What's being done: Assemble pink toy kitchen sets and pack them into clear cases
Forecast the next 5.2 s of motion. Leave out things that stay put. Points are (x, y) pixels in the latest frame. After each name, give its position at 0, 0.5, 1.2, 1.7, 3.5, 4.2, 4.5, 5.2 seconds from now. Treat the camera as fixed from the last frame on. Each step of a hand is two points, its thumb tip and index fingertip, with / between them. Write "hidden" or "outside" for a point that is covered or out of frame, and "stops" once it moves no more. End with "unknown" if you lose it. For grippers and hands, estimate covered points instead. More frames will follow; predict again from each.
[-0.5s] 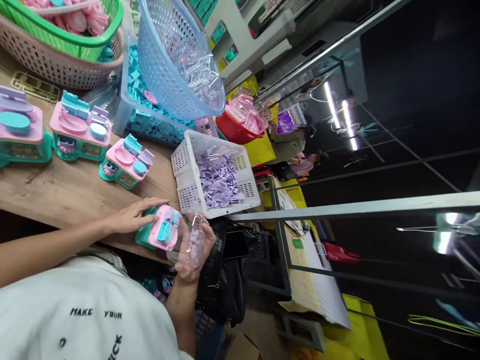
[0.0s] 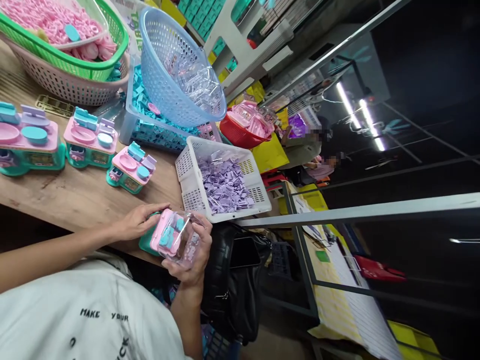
pink and teal toy kitchen set: (163, 234) (167, 235) (169, 237) (168, 239) (170, 244) (171, 243) (164, 228) (167, 164)
clear plastic case: (183, 238) (177, 234) (176, 232) (176, 235) (173, 239) (176, 241) (173, 227) (173, 157)
left hand: (160, 221)/(170, 206) (159, 256)/(171, 211) (160, 256)/(172, 214) (159, 259)/(172, 215) (162, 256)/(172, 228) (161, 259)/(174, 221) (158, 247)/(164, 202) (142, 164)/(148, 141)

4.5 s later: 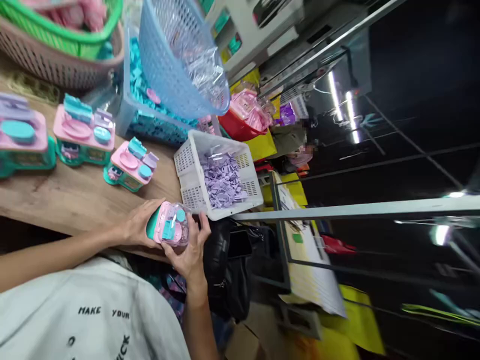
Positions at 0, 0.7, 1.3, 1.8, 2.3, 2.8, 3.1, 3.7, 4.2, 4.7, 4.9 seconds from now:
pink and teal toy kitchen set: (165, 224) (167, 157) stops
pink and teal toy kitchen set: (131, 165) (136, 164) (134, 193) (144, 199) (156, 208) (155, 211) (156, 212) stops
clear plastic case: (177, 226) (174, 153) stops
clear plastic case: hidden hidden (173, 220) (161, 221) (167, 202) (161, 209) (161, 209) (162, 211) (163, 211) (161, 208) (158, 208)
left hand: (162, 245)/(165, 199) (146, 162)/(151, 137) (135, 219)/(145, 166) (143, 225)/(145, 172) (156, 233)/(158, 182) (159, 232)/(158, 191) (159, 233)/(158, 191) (163, 231)/(158, 190) (161, 230)/(160, 193) (159, 228)/(159, 193) (158, 228)/(159, 192)
right hand: (160, 242)/(184, 216) (218, 181)/(233, 169) (189, 231)/(182, 207) (157, 237)/(158, 212) (156, 225)/(162, 181) (148, 228)/(147, 188) (150, 224)/(148, 186) (150, 228)/(149, 188) (153, 228)/(147, 188) (154, 226)/(140, 186) (152, 222)/(134, 187)

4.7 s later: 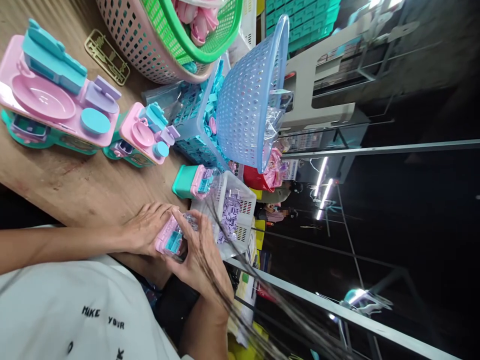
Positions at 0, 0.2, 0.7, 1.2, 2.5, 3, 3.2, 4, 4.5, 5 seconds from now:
pink and teal toy kitchen set: (171, 237) (170, 238) (171, 235) (171, 232) (183, 203) (186, 199) stops
pink and teal toy kitchen set: (143, 135) (143, 135) (143, 135) (143, 135) (143, 135) (150, 139) (149, 165) (149, 191) (152, 200) (160, 217)
clear plastic case: (182, 238) (180, 237) (182, 239) (181, 236) (198, 209) (204, 207) stops
clear plastic case: (237, 198) (237, 198) (237, 198) (237, 198) (237, 198) (250, 196) (243, 197) (152, 237) (148, 233) (177, 247)
left hand: (167, 251)/(179, 215) (165, 249)/(180, 214) (165, 252)/(180, 215) (164, 254)/(181, 209) (167, 223)/(185, 201) (186, 176)/(186, 103) (190, 187)/(184, 131) (159, 221)/(172, 157) (146, 233)/(161, 169) (156, 239)/(164, 196)
right hand: (169, 253)/(173, 210) (170, 250)/(166, 207) (167, 253)/(176, 211) (166, 254)/(175, 210) (183, 216)/(208, 202) (241, 202)/(256, 193) (245, 201)/(242, 196) (150, 260)/(166, 231) (141, 247)/(163, 221) (179, 261)/(189, 219)

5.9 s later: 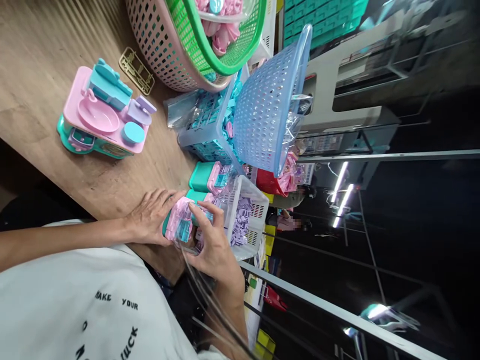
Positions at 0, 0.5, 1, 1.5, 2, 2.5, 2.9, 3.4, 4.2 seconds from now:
pink and teal toy kitchen set: (179, 222) (177, 223) (178, 223) (177, 223) (178, 223) (179, 218) (179, 212) (176, 211) (180, 204)
clear plastic case: (191, 229) (190, 228) (191, 228) (190, 224) (191, 227) (188, 220) (186, 212) (184, 194) (160, 157)
left hand: (172, 237)/(183, 196) (173, 238)/(182, 197) (173, 237)/(182, 200) (170, 237)/(181, 199) (171, 238)/(183, 201) (170, 235)/(186, 199) (170, 230)/(188, 193) (182, 238)/(198, 204) (174, 228)/(197, 190)
right hand: (182, 244)/(187, 204) (182, 246)/(181, 203) (180, 245)/(183, 206) (185, 245)/(175, 201) (182, 245)/(180, 199) (171, 242)/(194, 197) (179, 239)/(194, 193) (188, 235)/(219, 179) (199, 233)/(194, 227)

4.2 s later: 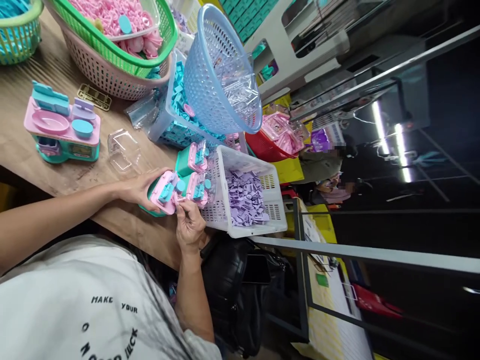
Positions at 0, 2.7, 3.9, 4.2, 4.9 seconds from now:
pink and teal toy kitchen set: (163, 192) (157, 183) (152, 183) stops
clear plastic case: (124, 152) (186, 220) (163, 183) stops
left hand: (158, 212)/(172, 173) (157, 205)/(159, 166) (157, 206)/(160, 170) stops
right hand: (180, 208)/(174, 205) (166, 245)/(189, 183) (160, 203)/(156, 158) (159, 205)/(153, 160) (160, 203)/(149, 163)

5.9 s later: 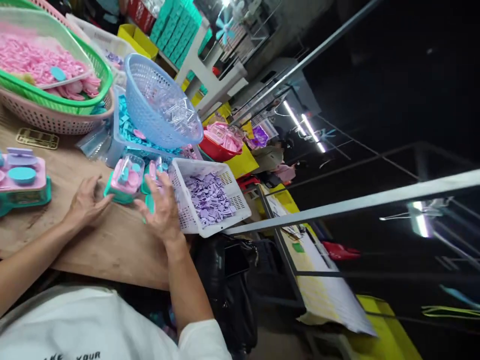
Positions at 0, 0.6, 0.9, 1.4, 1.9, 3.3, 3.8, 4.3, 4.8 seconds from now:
pink and teal toy kitchen set: (125, 180) (133, 177) (136, 177) (134, 206) (125, 203) (119, 216) (115, 218) (112, 218) (109, 218)
clear plastic case: (130, 169) (137, 165) (140, 165) (138, 191) (131, 191) (126, 189) (123, 190) stops
left hand: (114, 194)/(107, 174) (124, 189)/(114, 160) (143, 181)/(128, 148) (131, 195)/(132, 171) (132, 195)/(130, 172) (133, 174)/(128, 183) stops
right hand: (138, 197)/(145, 174) (185, 203)/(183, 198) (190, 197)/(190, 190) (146, 196)/(149, 175) (116, 229)/(110, 216) (119, 216)/(115, 212) (120, 216)/(117, 213) (124, 219)/(115, 215) (125, 220)/(120, 216)

